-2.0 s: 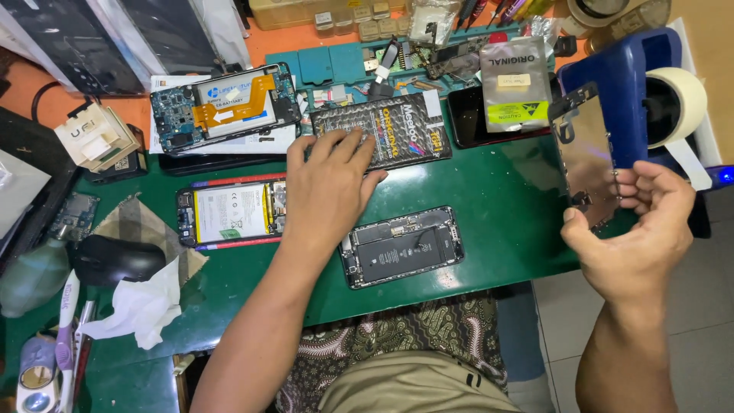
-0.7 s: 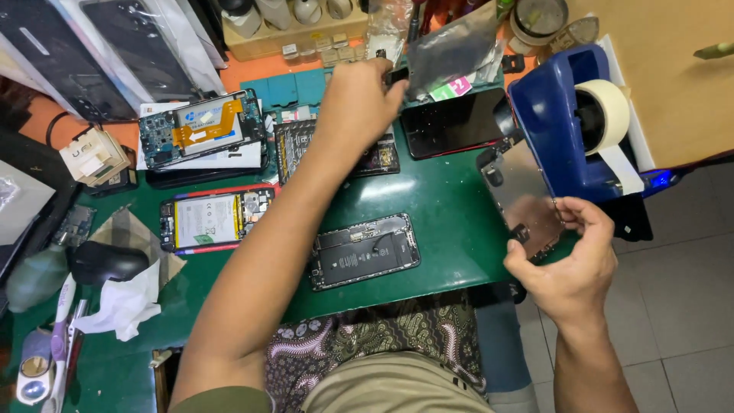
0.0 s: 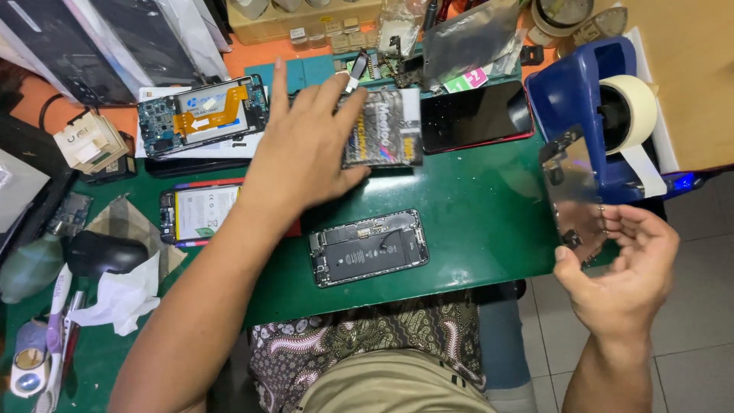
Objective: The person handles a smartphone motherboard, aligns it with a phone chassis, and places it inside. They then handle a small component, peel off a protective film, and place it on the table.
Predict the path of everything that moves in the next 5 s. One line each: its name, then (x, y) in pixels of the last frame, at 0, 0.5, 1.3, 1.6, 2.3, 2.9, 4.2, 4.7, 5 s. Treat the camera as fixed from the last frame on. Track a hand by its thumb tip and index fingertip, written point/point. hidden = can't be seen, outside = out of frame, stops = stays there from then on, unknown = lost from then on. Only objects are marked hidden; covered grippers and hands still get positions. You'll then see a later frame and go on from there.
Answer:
phone screen assembly with metal backplate: (573, 195) (544, 210) (473, 200) (450, 182) stops
black printed Meetoo package: (367, 130) (503, 221) hidden hidden hidden hidden hidden hidden hidden
small black phone component with metal plate: hidden (316, 167) (316, 167) (316, 167) (330, 161) (320, 163) stops
left hand: (367, 173)/(361, 90) (467, 242)/(510, 202) (303, 167)/(302, 149) (309, 163)/(305, 170) (324, 162)/(321, 163) (315, 167)/(323, 159) (334, 181)/(323, 159) stops
right hand: (565, 247)/(627, 211) (539, 255)/(598, 219) (480, 242)/(512, 193) (356, 174)/(347, 151) (347, 172)/(344, 156) (337, 172)/(338, 158) (338, 167)/(345, 166) stops

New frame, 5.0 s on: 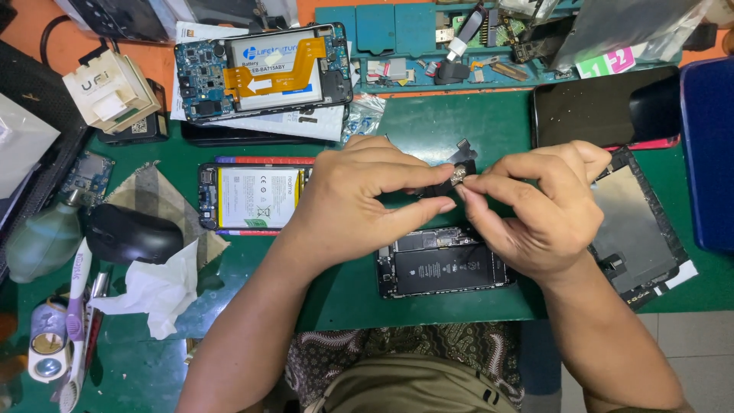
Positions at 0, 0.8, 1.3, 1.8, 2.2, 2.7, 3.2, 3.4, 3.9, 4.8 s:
small black phone component with metal plate: (448, 178) (443, 164) (447, 170) (448, 176) (450, 179) (450, 156) (450, 158) (452, 158) (456, 161) (468, 166)
left hand: (454, 203)/(450, 173) (439, 183)/(438, 157) (442, 183)/(446, 160) (440, 182)/(449, 169) (439, 184)/(449, 174) (439, 170)/(437, 146) (444, 174)/(440, 148) (446, 177)/(442, 148) (454, 185)/(444, 150) (463, 191)/(460, 160)
right hand: (461, 179)/(471, 182) (522, 148)/(532, 151) (468, 178)/(481, 160) (462, 176)/(478, 172) (465, 177)/(479, 176) (466, 172)/(471, 169) (462, 164)/(468, 166) (464, 164)/(469, 166) (469, 167)/(477, 169) (474, 167)/(486, 179)

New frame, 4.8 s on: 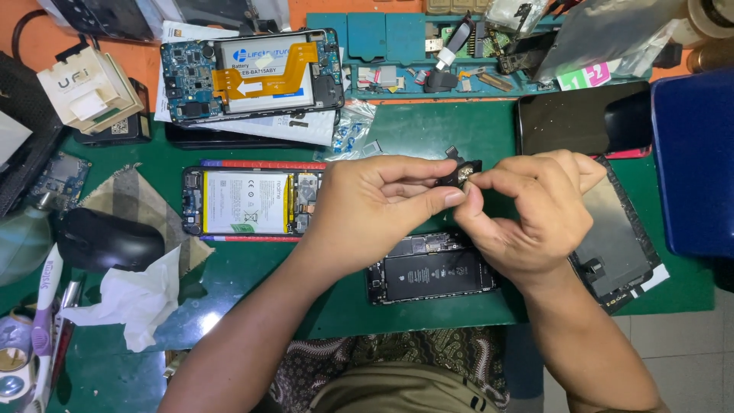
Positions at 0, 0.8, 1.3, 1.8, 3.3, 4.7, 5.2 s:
silver ORIGINAL pouch with yellow label: (591, 31) (591, 31) (591, 31) (591, 31) (599, 134) (609, 178) (609, 178)
small black phone component with metal plate: (460, 173) (426, 166) (426, 155) (432, 159) stops
left hand: (456, 197)/(451, 167) (423, 177)/(426, 157) (415, 166)/(419, 144) (467, 200)/(472, 193) (423, 174)/(420, 168) (429, 201)/(427, 195) (432, 192)/(429, 186)
right hand: (466, 174)/(477, 186) (509, 172)/(513, 173) (461, 181)/(466, 185) (467, 191)/(459, 194) (584, 179)/(592, 127) (511, 97)/(515, 69) (595, 126)/(600, 90)

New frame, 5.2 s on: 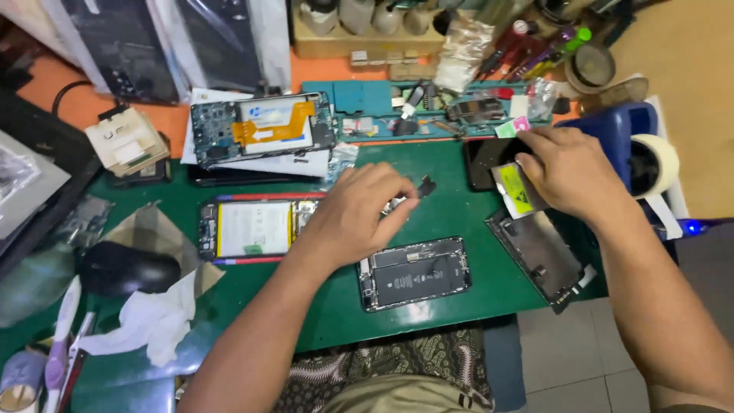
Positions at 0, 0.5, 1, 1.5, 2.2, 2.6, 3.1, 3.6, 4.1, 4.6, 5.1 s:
green and pink wipe sachet: (513, 127) (518, 130) (518, 131) (519, 132) (519, 132) (519, 132) (529, 135) (553, 123) (576, 111) (544, 91) (544, 91)
right hand: (522, 157)/(522, 132) (518, 152)/(516, 135) (494, 118)/(484, 101) (506, 113)/(507, 96) (492, 115)/(493, 106) (512, 182)/(518, 138) (513, 178)/(529, 138) (548, 132)/(553, 128) (600, 115)/(599, 109) (565, 195)/(534, 147) (538, 186)/(525, 146)

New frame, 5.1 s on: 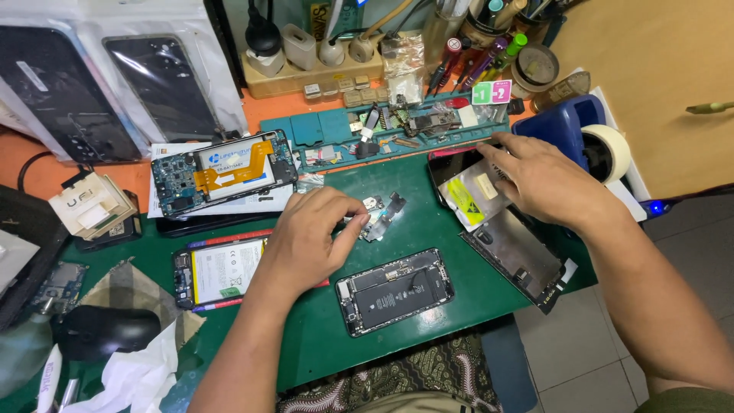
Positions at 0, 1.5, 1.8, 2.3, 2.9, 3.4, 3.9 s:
silver ORIGINAL pouch with yellow label: (478, 193) (483, 152) (491, 133) (470, 161) (460, 157) stops
black glossy smartphone: (455, 170) (466, 163) (477, 142) (457, 174) (439, 175) stops
left hand: (365, 218)/(364, 217) (364, 219)/(361, 218) (363, 219)/(361, 220) (288, 178)/(291, 177) (366, 218)/(363, 217) (363, 214)/(364, 218) (360, 210)/(359, 209)
right hand: (498, 185)/(480, 149) (501, 183)/(489, 141) (511, 163)/(502, 128) (487, 196)/(484, 149) (429, 196)/(427, 123) (439, 146)/(425, 119) (439, 142)/(446, 135)

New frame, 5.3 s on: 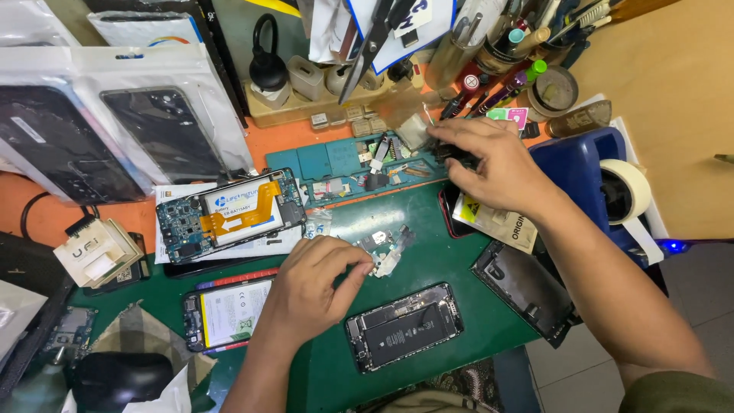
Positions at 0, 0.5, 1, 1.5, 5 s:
small clear plastic bag with white contents: (411, 124) (400, 115) (390, 107) (402, 102) hidden
left hand: (367, 264)/(366, 266) (362, 265)/(362, 267) (360, 270)/(358, 272) (361, 276)/(361, 278) (377, 275)/(385, 257)
right hand: (453, 159)/(430, 133) (427, 128)/(391, 76) (398, 119)/(405, 101) (424, 89)/(410, 61) (399, 258)/(389, 242)

